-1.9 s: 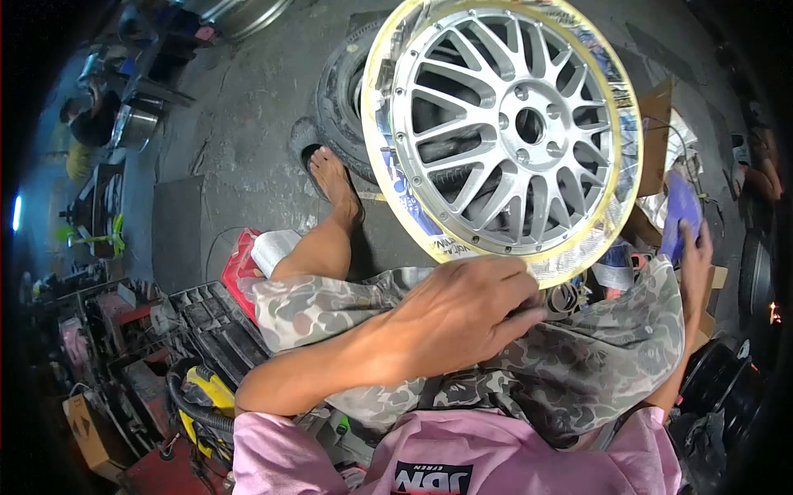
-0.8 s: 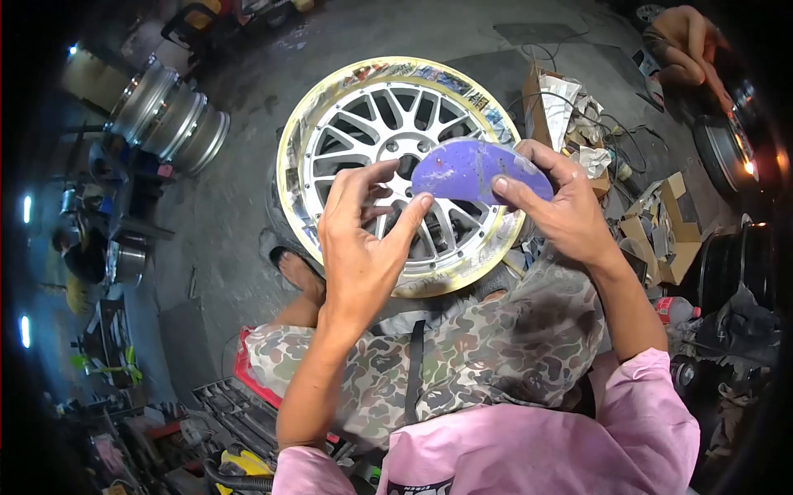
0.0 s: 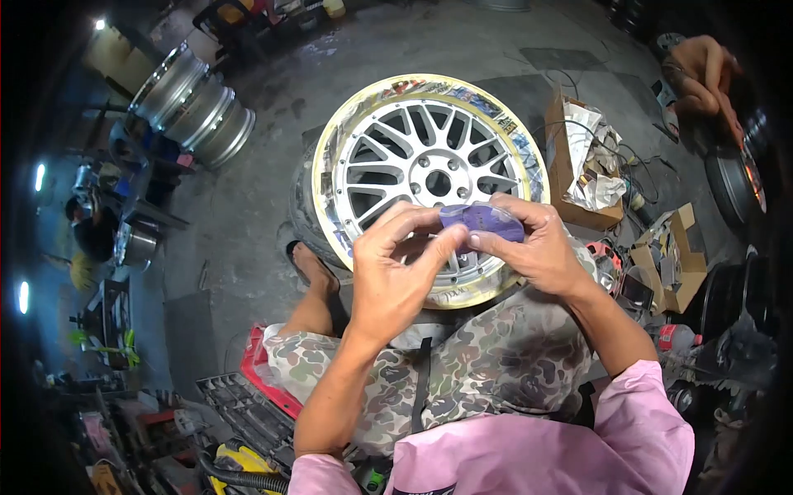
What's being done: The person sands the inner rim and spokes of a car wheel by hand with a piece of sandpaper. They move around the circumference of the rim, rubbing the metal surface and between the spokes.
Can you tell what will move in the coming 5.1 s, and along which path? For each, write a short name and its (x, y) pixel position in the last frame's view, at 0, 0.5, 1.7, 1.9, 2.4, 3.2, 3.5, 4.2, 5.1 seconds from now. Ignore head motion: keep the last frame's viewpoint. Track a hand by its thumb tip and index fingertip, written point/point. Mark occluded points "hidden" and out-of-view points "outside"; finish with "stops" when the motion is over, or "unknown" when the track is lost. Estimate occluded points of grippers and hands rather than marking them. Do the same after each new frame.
purple sandpaper disc: (482, 223) (408, 97) (344, 161) (334, 172) (335, 169) (344, 210) (348, 226) (345, 214) (410, 102)
left hand: (458, 228)/(454, 213) (308, 142)/(297, 136) (310, 157)/(321, 161) (311, 157)/(321, 160) (323, 164)/(318, 156) (305, 162)/(322, 167) (298, 162)/(323, 168) stops
right hand: (471, 243)/(466, 220) (412, 98)/(402, 91) (380, 121)/(367, 116) (356, 163)/(338, 165) (356, 166)/(339, 166) (373, 130)/(354, 124) (368, 231)/(363, 230) (368, 217)/(359, 221) (418, 102)/(407, 92)

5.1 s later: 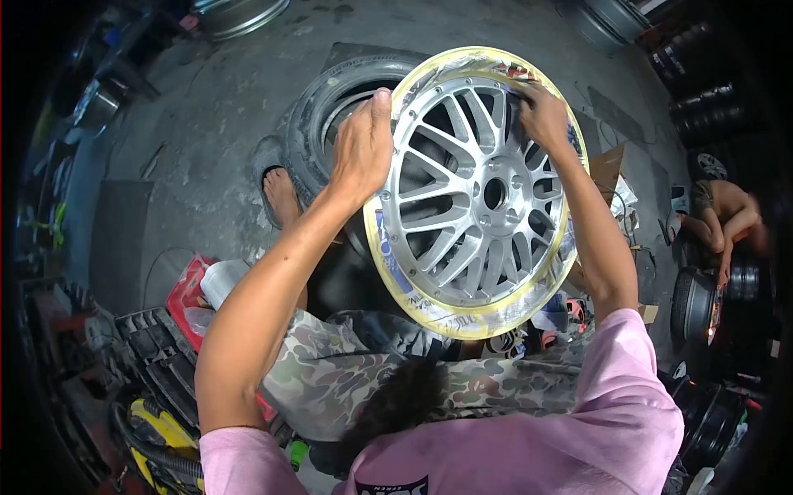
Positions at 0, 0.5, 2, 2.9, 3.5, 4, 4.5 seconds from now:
purple sandpaper disc: (512, 90) (463, 88) (441, 94) (480, 85) hidden hidden hidden
left hand: (380, 85)/(391, 112) (384, 88)/(391, 109) (390, 90)/(394, 104) (395, 90)/(395, 106) (398, 92)/(389, 104) (397, 96)/(392, 102) (402, 93)/(396, 97)
right hand: (522, 98)/(515, 79) (472, 115)/(455, 86) (449, 127)/(433, 101) (484, 108)/(471, 84) (547, 140)/(545, 121) (545, 135)/(541, 114) (560, 143)/(558, 128)

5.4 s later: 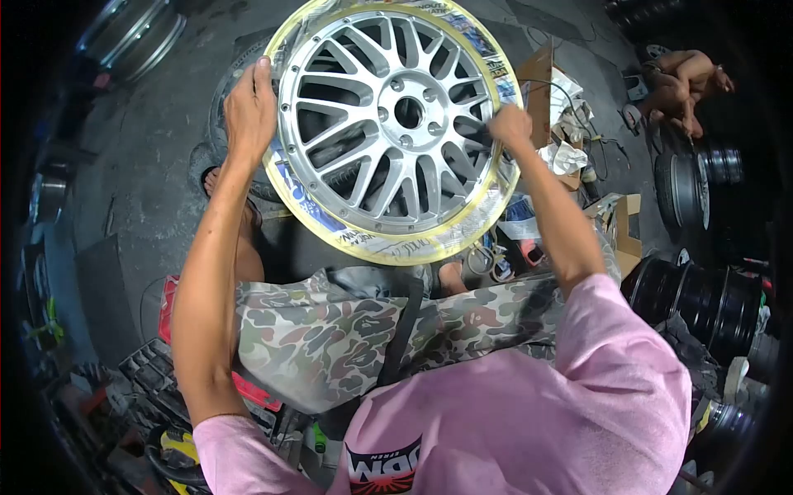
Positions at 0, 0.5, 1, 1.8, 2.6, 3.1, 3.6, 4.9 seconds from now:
purple sandpaper disc: hidden (620, 188) (486, 241) stops
folded purple sandpaper: hidden hidden hidden hidden hidden (531, 191) (425, 222) (389, 219)
left hand: (264, 55)/(268, 63) (282, 62)/(275, 51) (425, 254)/(408, 220) (401, 250)/(389, 223) (403, 243)/(378, 224) (331, 90)/(309, 80) (283, 67)/(256, 56) (286, 68)/(261, 67)
right hand: (493, 118)/(500, 116) (627, 180)/(621, 170) (519, 265)/(519, 254) (511, 221)/(513, 212) (566, 158)/(560, 156) (533, 176)/(519, 181) (420, 229)/(414, 217) (396, 228)/(387, 216)

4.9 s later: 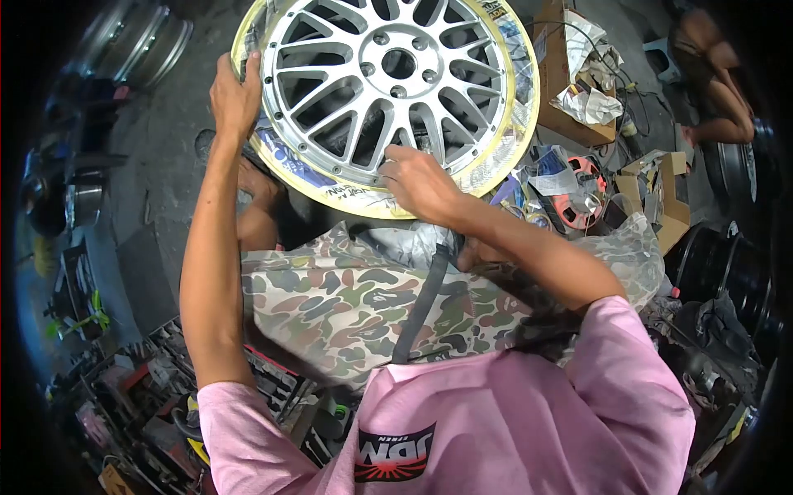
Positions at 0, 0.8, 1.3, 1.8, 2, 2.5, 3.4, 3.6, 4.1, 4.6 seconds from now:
folded purple sandpaper: (383, 172) (380, 166) (351, 173) (367, 174) (334, 162) (454, 159) (437, 175) (453, 165) (471, 152) (451, 167)
right hand: (390, 181)/(382, 170) (389, 173)/(379, 160) (378, 182)/(360, 175) (393, 184)/(376, 178) (365, 172)/(348, 165) (462, 168)/(452, 156) (457, 182)/(439, 173) (466, 178)/(454, 170) (481, 157)/(477, 151) (462, 181)/(452, 169)

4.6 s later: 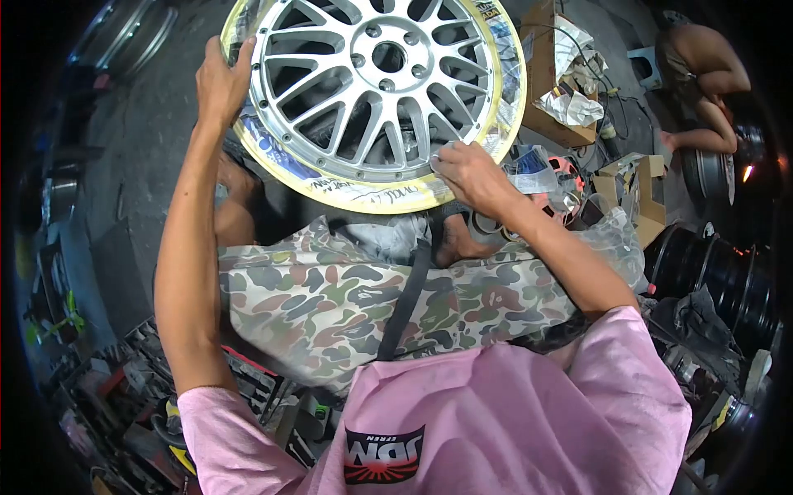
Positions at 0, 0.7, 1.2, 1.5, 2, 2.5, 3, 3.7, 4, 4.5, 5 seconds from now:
folded purple sandpaper: (436, 162) (453, 158) (471, 136) (470, 133) (467, 151) (485, 110) (488, 102) (480, 121) (483, 110) (474, 141) (456, 157)
left hand: (253, 32)/(231, 38) (256, 34)/(231, 38) (253, 35)/(230, 42) (255, 35)/(233, 41) (252, 36)/(229, 41) (255, 34)/(231, 41) (254, 35)/(230, 41) (254, 36)/(227, 40) (255, 34)/(228, 40) (245, 47)/(229, 53) (243, 54)/(235, 52)
right hand: (447, 177)/(437, 165) (449, 162)/(449, 172) (474, 139)/(474, 140) (475, 135)/(479, 139) (467, 148)/(468, 150) (492, 118)/(483, 107) (494, 128)/(485, 113) (489, 122)/(483, 115) (486, 116)/(485, 112) (480, 141)/(480, 138) (451, 149)/(462, 156)

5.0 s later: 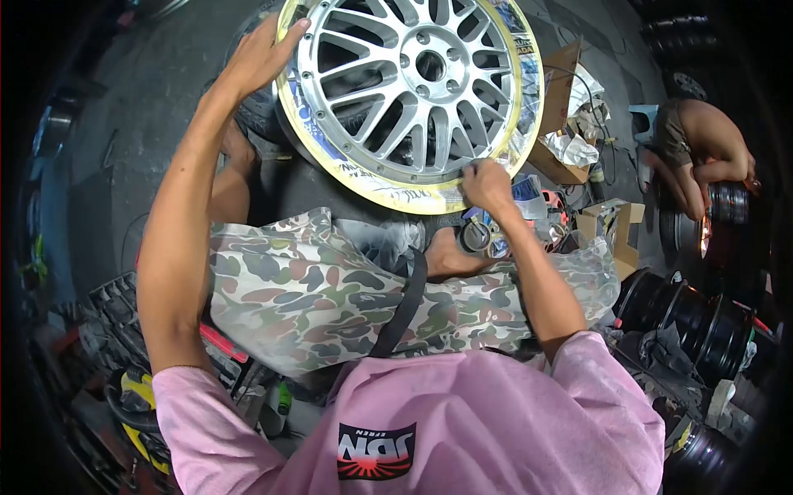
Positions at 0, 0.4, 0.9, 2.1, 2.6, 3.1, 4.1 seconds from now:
silver alloy wheel with masked rim: (430, 68) (425, 66) (429, 65) (420, 62) (404, 78) stops
folded purple sandpaper: (467, 173) (387, 142) (341, 115) (464, 144) (453, 178) (438, 183) (463, 180)
left hand: (310, 17)/(294, 14) (298, 25)/(283, 28) (287, 23)/(286, 27) (289, 54)/(281, 73) (264, 6)/(250, 14) (321, 43)/(310, 38) (334, 54)/(328, 32)
right hand: (465, 164)/(472, 173) (388, 141)/(385, 144) (351, 127)/(326, 110) (463, 129)/(472, 142) (460, 198)/(453, 181) (449, 197)/(433, 182) (473, 186)/(456, 175)

